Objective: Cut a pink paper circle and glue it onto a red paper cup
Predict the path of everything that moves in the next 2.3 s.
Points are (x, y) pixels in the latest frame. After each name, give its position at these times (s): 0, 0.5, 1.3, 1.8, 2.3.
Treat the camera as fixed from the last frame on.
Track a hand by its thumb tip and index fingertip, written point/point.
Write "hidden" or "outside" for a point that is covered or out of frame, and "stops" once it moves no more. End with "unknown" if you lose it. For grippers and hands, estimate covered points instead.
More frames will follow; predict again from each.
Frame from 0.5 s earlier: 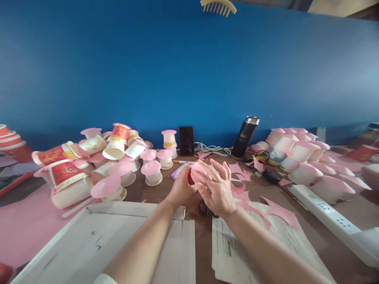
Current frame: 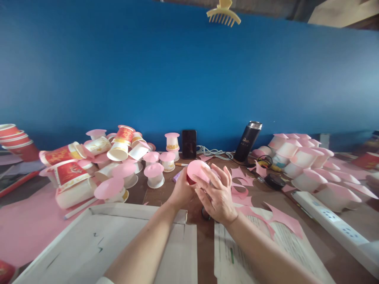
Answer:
right hand: (200, 188)/(194, 176) (205, 184)/(200, 172) (210, 181)/(206, 167) (208, 182)/(207, 167) (205, 184)/(206, 167)

